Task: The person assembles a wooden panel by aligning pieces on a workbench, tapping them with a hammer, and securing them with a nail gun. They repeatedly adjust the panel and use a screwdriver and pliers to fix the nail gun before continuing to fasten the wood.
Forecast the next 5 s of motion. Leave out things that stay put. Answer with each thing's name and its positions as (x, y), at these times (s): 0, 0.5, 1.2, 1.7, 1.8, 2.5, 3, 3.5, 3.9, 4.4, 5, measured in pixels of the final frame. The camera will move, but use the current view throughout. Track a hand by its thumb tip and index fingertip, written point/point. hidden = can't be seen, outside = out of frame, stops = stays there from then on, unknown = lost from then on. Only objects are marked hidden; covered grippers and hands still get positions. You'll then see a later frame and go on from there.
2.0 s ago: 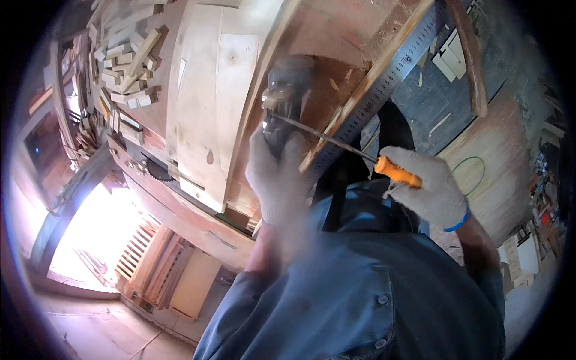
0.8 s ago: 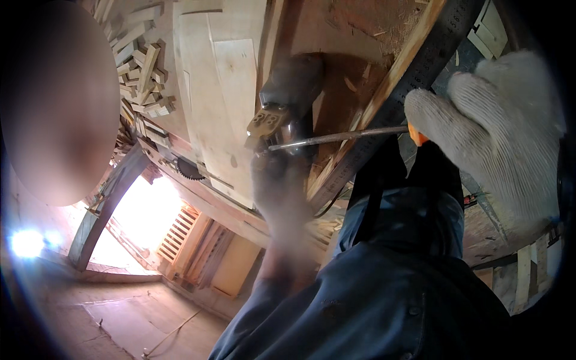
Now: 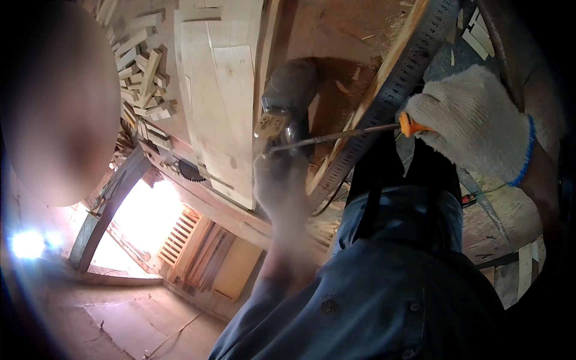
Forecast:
gray pneumatic nail gun: (286, 121) (284, 120) (283, 117) (294, 116) (295, 116) (282, 113) (289, 137) (292, 123) (295, 117) stops
orange-handled screwdriver: (378, 129) (363, 143) (376, 125) (383, 126) (382, 125) (307, 30) (305, 19) stops
wooden-handled claw hammer: (498, 40) (498, 40) (498, 40) (498, 40) (498, 40) (498, 40) (498, 40) (498, 40) hidden (422, 133) (356, 145)
left hand: (292, 158)/(285, 158) (289, 153)/(286, 162) (294, 154)/(277, 144) (308, 158)/(285, 142) (308, 159)/(286, 144) (285, 148)/(274, 146) (300, 172)/(279, 162) (302, 173)/(285, 166) (304, 171)/(280, 156) (299, 159)/(281, 137) (303, 159)/(290, 142)
right hand: (423, 131)/(416, 110) (389, 161)/(389, 141) (420, 135)/(413, 110) (416, 134)/(418, 120) (411, 136)/(415, 121) (321, 81)/(314, 37) (249, 116)/(233, 93) (329, 19)/outside (481, 15)/(488, 9) (432, 192)/(453, 171) (408, 189)/(427, 168)

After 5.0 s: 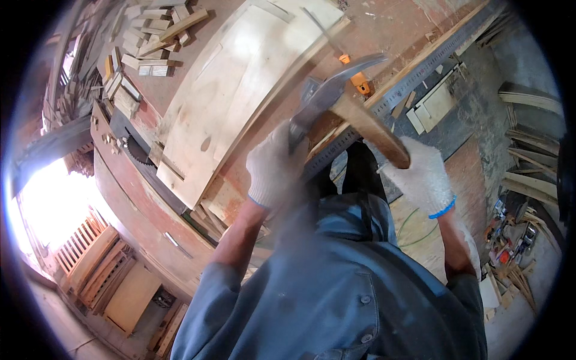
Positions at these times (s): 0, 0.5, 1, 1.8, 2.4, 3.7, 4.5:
gray pneumatic nail gun: (303, 106) (303, 110) (301, 116) (302, 118) (299, 117) (296, 123) (300, 111)
wooden-handled claw hammer: (364, 123) (374, 126) (386, 118) (382, 127) (458, 107) stops
red-handled pliers: hidden hidden hidden hidden outside (361, 173) (351, 134)
left hand: (302, 141)/(294, 126) (296, 137)/(289, 126) (297, 138)/(291, 129) (296, 140)/(290, 131) (298, 142)/(288, 133) (348, 178)/(339, 157) (296, 142)/(279, 120)
right hand: (387, 163)/(397, 152) (384, 164)/(394, 157) (382, 169)/(391, 161) (387, 169)/(395, 163) (427, 28)/(432, 28) (410, 213)/(405, 201) (370, 157)/(365, 132)

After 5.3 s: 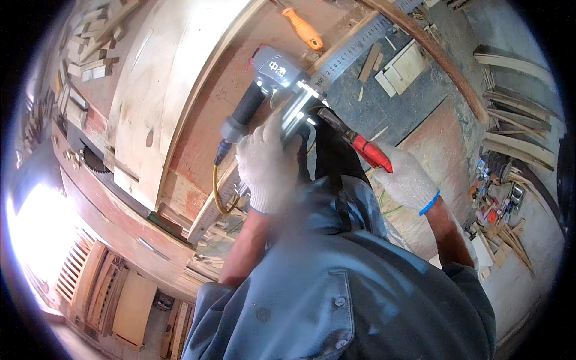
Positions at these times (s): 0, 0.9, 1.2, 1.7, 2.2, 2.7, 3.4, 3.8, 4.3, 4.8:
gray pneumatic nail gun: (279, 93) (277, 94) (276, 94) (266, 92) (244, 88) (247, 89) (248, 89) (247, 88) (231, 84) (239, 87)
red-handled pliers: (355, 139) (341, 127) (340, 124) (341, 114) (311, 93) (297, 98) (291, 96) (285, 92) (270, 46) (287, 92)
left hand: (298, 136)/(277, 114) (297, 137)/(276, 116) (293, 142)/(277, 115) (278, 142)/(259, 117) (248, 130)/(240, 126) (252, 128)/(243, 118) (252, 128)/(243, 119) (249, 130)/(241, 120) (241, 124)/(236, 119) (250, 127)/(242, 121)
right hand: (376, 170)/(370, 147) (364, 154)/(350, 120) (357, 147)/(344, 117) (347, 165)/(335, 138) (327, 143)/(315, 107) (343, 131)/(326, 93) (338, 138)/(320, 99) (333, 158)/(315, 119) (302, 174)/(297, 171) (329, 151)/(317, 122)

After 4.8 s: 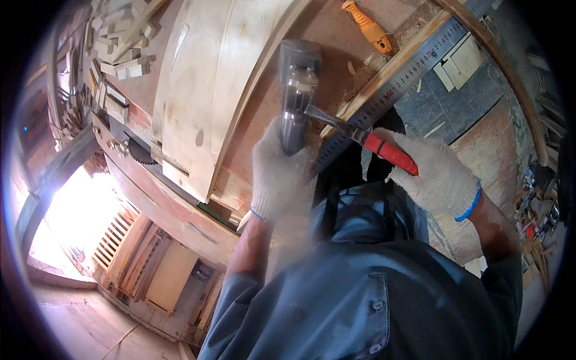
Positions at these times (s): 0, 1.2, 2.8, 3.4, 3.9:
left hand: (310, 138)/(301, 129) (306, 142)/(299, 130) (315, 144)/(305, 136) (313, 147)/(304, 139) (299, 153)/(296, 140)
right hand: (392, 173)/(383, 137) (395, 179)/(387, 163) (416, 162)/(397, 117) (400, 171)/(389, 142) (402, 187)/(389, 169)

